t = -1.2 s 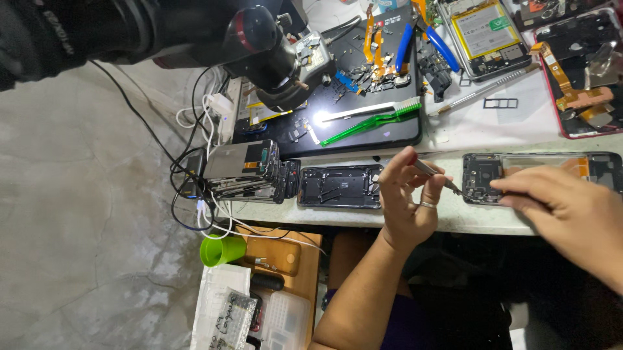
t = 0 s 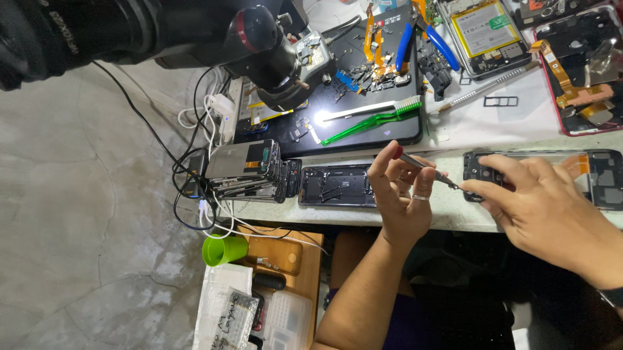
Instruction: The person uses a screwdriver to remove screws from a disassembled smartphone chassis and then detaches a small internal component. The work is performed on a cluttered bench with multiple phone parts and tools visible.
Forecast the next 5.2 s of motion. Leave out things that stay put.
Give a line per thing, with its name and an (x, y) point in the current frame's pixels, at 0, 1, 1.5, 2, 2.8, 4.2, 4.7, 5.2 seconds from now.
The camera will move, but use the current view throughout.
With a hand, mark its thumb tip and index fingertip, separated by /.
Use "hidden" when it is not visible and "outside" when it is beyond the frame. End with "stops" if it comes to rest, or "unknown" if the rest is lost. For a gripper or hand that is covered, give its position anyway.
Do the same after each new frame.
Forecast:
precision screwdriver with red cap: (426, 168) (431, 172) (445, 177) (431, 172) (410, 167) (419, 172) (427, 173) (434, 172)
opened smartphone chassis with orange flex cable: (545, 178) (542, 176) (548, 176) (532, 177) stops
left hand: (430, 171)/(396, 146) (435, 171)/(403, 144) (452, 180)/(427, 155) (438, 177)/(405, 151) (415, 170)/(381, 152) (428, 175)/(394, 152) (433, 174)/(405, 151) (445, 177)/(426, 156)
right hand: (488, 210)/(464, 184) (488, 207)/(473, 191) (497, 207)/(480, 190) (477, 212)/(467, 184) (481, 210)/(458, 195) (477, 206)/(477, 197) (479, 209)/(480, 201) (481, 209)/(481, 200)

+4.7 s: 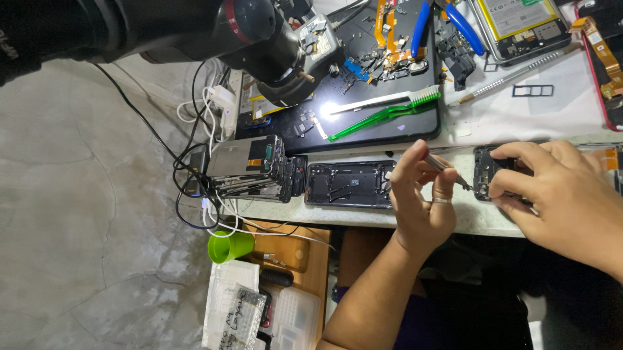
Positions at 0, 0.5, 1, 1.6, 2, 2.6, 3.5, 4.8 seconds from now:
precision screwdriver with red cap: (445, 170) (454, 170) (474, 170) (490, 173) hidden hidden hidden hidden
left hand: (451, 171)/(421, 145) (465, 174)/(446, 152) (479, 180)/(477, 158) (492, 181)/(489, 162) (506, 185)/(501, 168) (495, 178)/(498, 165) (506, 180)/(508, 168) (498, 175)/(494, 162)
right hand: (500, 207)/(501, 198) (502, 206)/(503, 197) (499, 205)/(505, 198) (492, 204)/(494, 183) (482, 202)/(491, 173) (484, 201)/(486, 181) (531, 196)/(525, 159) (529, 203)/(518, 188)

